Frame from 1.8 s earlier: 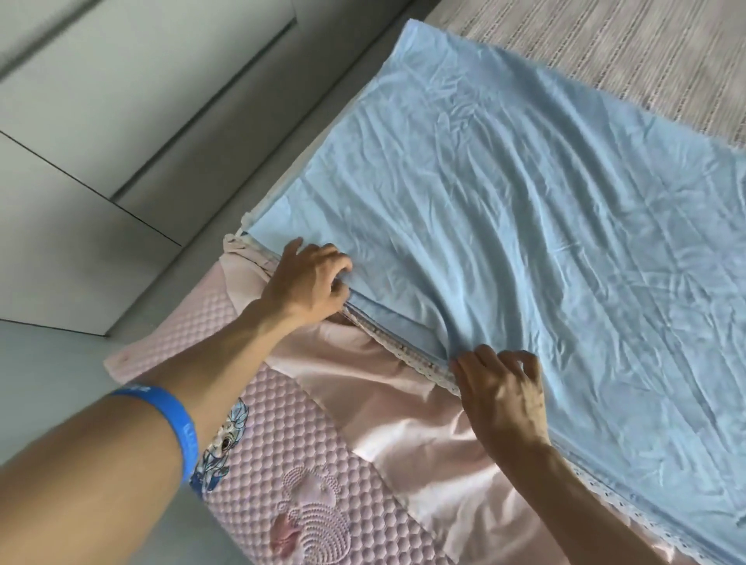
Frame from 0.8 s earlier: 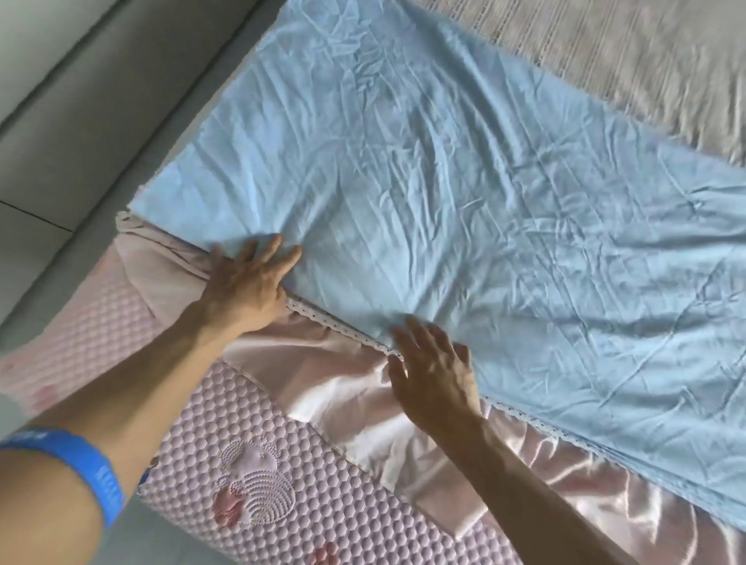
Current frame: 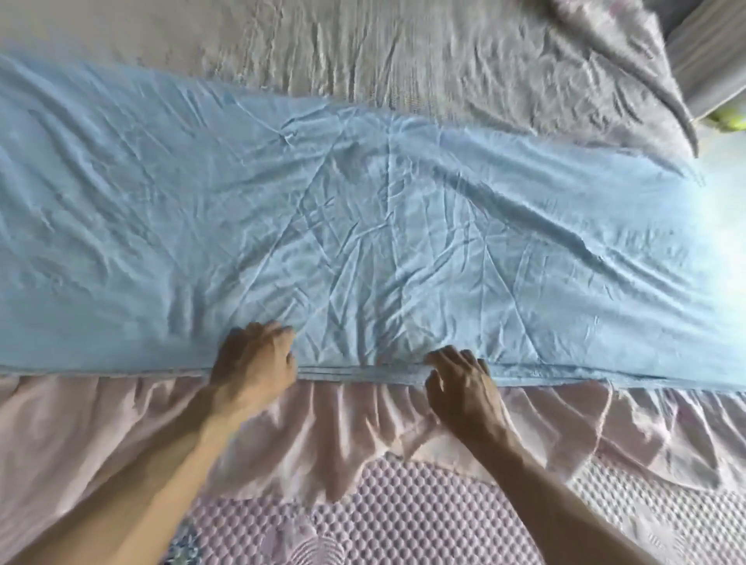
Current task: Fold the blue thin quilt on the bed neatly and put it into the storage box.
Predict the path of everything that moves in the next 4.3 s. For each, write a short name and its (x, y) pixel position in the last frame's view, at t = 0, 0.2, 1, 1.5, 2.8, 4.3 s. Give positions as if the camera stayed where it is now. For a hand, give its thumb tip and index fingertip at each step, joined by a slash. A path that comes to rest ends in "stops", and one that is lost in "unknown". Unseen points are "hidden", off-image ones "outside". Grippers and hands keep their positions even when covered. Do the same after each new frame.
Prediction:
light blue thin quilt: (350, 239) (375, 245) (406, 249) (436, 262) stops
left hand: (304, 351)/(297, 349) (407, 365)/(402, 347) (413, 371)/(423, 354) (547, 360)/(546, 348) outside (712, 213)/(673, 214)
right hand: (445, 378)/(436, 369) (515, 375)/(510, 357) (606, 383)/(601, 371) (636, 355)/(634, 331) outside (679, 199)/(659, 185)

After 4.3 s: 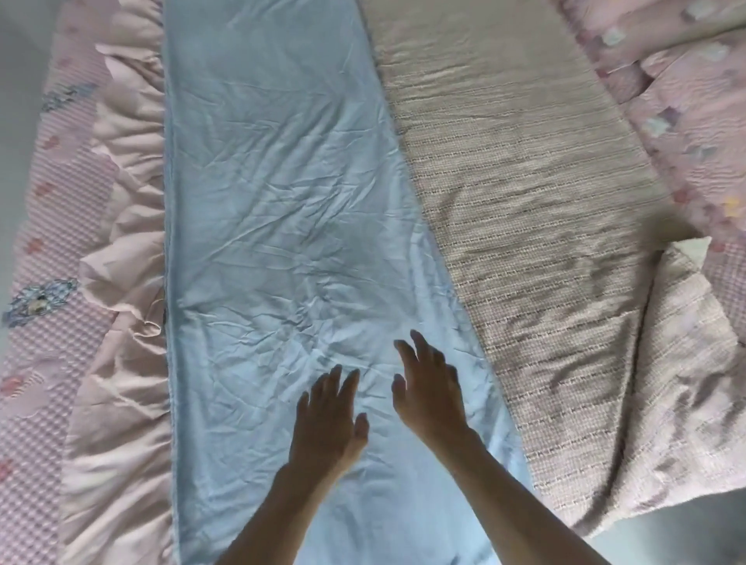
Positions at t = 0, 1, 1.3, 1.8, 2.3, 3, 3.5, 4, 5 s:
light blue thin quilt: (297, 233) (292, 238) (293, 238) (299, 230) (329, 313) (329, 313) (329, 313) (332, 345) (317, 274)
left hand: (366, 410)/(357, 366) (393, 385)/(392, 344) (393, 386)/(392, 345) (398, 379)/(394, 340) (392, 383)/(373, 327) (337, 518)/(304, 483) outside outside (283, 545)/(277, 529)
right hand: (396, 393)/(398, 353) (443, 293)/(454, 298) (442, 297)/(452, 295) (449, 278)/(457, 256) (407, 301)/(406, 271) (426, 478)/(424, 438) outside/(530, 546) outside (468, 376)/(462, 380)

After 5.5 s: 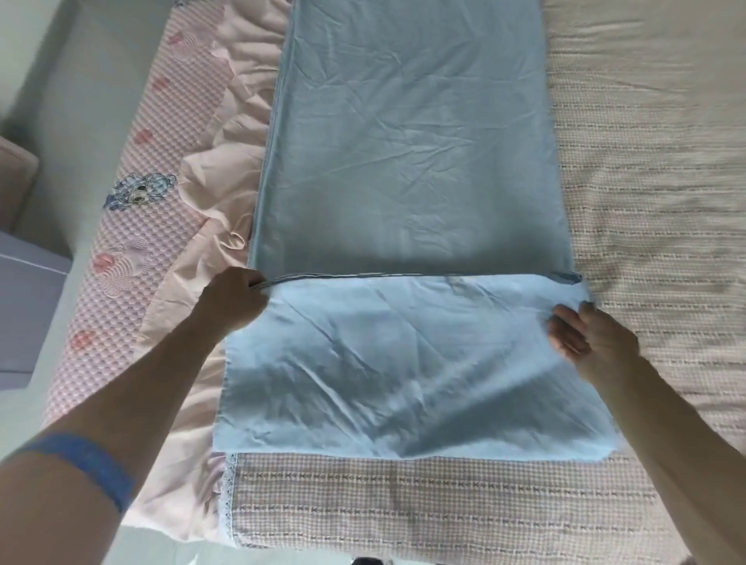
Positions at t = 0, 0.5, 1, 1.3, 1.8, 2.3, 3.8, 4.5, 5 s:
light blue thin quilt: (414, 210) (413, 190) (414, 195) (414, 195) (415, 197) (417, 210) (397, 318) (437, 404) (418, 242)
left hand: (260, 300)/(266, 303) (271, 217)/(270, 218) (351, 353)/(344, 318) (332, 403)/(324, 364) (314, 239)/(327, 208) (352, 279)/(349, 244) outside outside (184, 482)/(216, 407)
right hand: (579, 306)/(572, 311) (584, 257)/(581, 256) (493, 357)/(505, 324) (522, 404)/(529, 391) (544, 245)/(547, 229) (488, 289)/(495, 254) outside outside (715, 507)/(690, 410)

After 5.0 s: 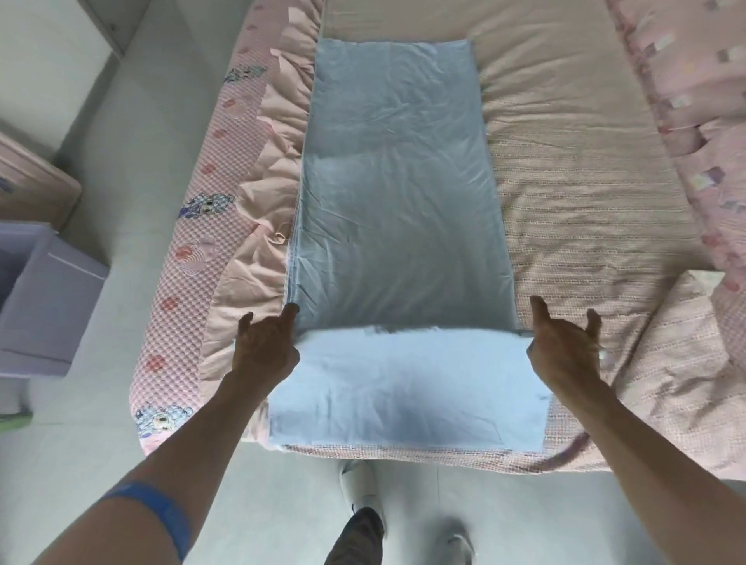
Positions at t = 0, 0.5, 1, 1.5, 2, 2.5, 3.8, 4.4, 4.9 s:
light blue thin quilt: (402, 239) (403, 269) (402, 286) (402, 286) (402, 286) (397, 278) (413, 273) (404, 260) (404, 260)
left hand: (279, 348)/(293, 312) (299, 294)/(302, 285) (367, 321)/(363, 295) (332, 409)/(327, 381) (336, 455)/(354, 404) (305, 438)/(317, 407) (305, 385)/(301, 385) (316, 287)/(323, 268) (313, 270)/(312, 255)
right hand: (544, 344)/(535, 302) (506, 294)/(500, 284) (431, 312)/(432, 292) (461, 392)/(469, 369) (482, 440)/(460, 397) (523, 424)/(503, 390) (614, 408)/(595, 345) (511, 268)/(505, 243) (506, 264)/(501, 243)

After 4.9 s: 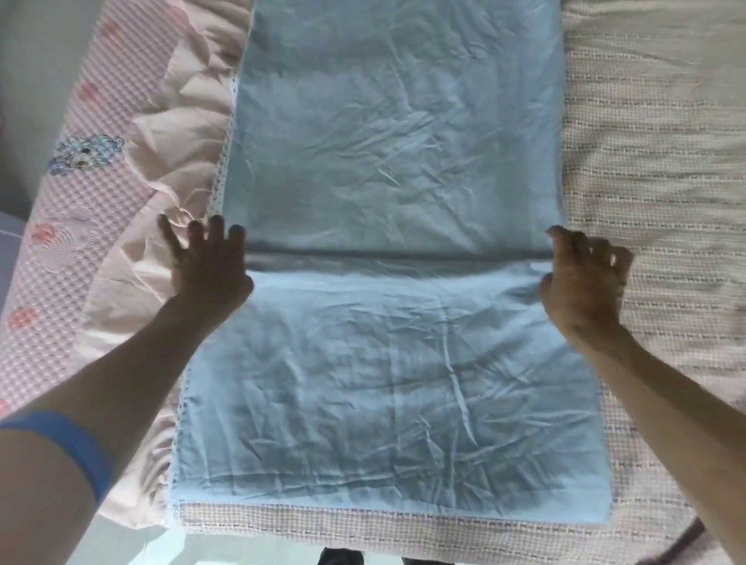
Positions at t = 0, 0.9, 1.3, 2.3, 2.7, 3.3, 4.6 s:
light blue thin quilt: (394, 250) (391, 261) (390, 280) (415, 480) (411, 349) (416, 304) (416, 315)
left hand: (232, 278)/(235, 249) (271, 484)/(255, 433) (257, 495)/(283, 431) outside (221, 329)/(236, 300) (325, 349)/(314, 309) (324, 450)/(329, 376)
right hand: (562, 278)/(559, 241) (506, 489)/(519, 441) (560, 493)/(546, 437) outside (691, 380)/(695, 328) (486, 308)/(494, 278) (489, 474)/(489, 408)

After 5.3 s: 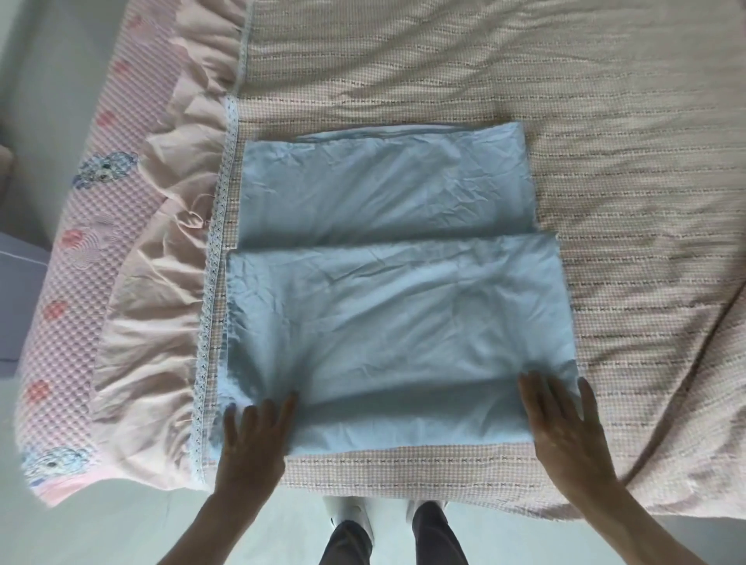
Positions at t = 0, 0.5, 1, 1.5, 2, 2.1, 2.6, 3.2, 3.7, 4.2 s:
light blue thin quilt: (394, 291) (395, 390) (378, 325) (381, 256) (383, 264) (385, 259) (395, 280) hidden hidden (424, 401)
left hand: (254, 460)/(279, 397) outside/(239, 506) (168, 317)/(161, 230) (317, 271)/(320, 230) (355, 331)/(352, 290) (356, 324)/(338, 278) (318, 16)/outside unknown
right hand: (554, 420)/(532, 373) outside/(602, 466) (612, 280)/(633, 175) (516, 248)/(533, 188) (506, 267)/(525, 264) (514, 259)/(518, 256) (671, 168)/outside unknown

